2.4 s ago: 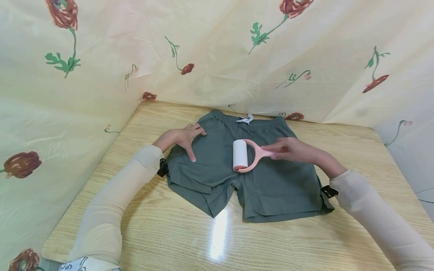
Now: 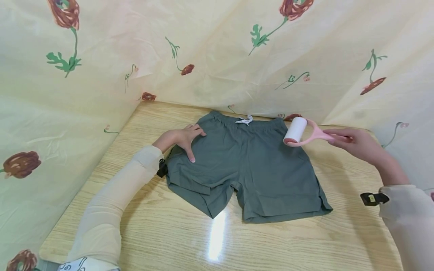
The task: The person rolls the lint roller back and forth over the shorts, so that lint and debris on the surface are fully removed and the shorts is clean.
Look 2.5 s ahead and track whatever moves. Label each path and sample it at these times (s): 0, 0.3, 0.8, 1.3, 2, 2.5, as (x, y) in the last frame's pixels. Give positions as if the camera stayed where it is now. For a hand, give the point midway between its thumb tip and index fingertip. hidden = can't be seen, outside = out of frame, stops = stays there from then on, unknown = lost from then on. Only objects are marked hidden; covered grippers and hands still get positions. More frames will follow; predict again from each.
pink lint roller with white roll: (317, 133) (324, 132) (329, 135) (329, 138) (329, 142) hidden
right hand: (334, 137) (341, 136) (345, 140) (344, 143) (342, 149) unknown

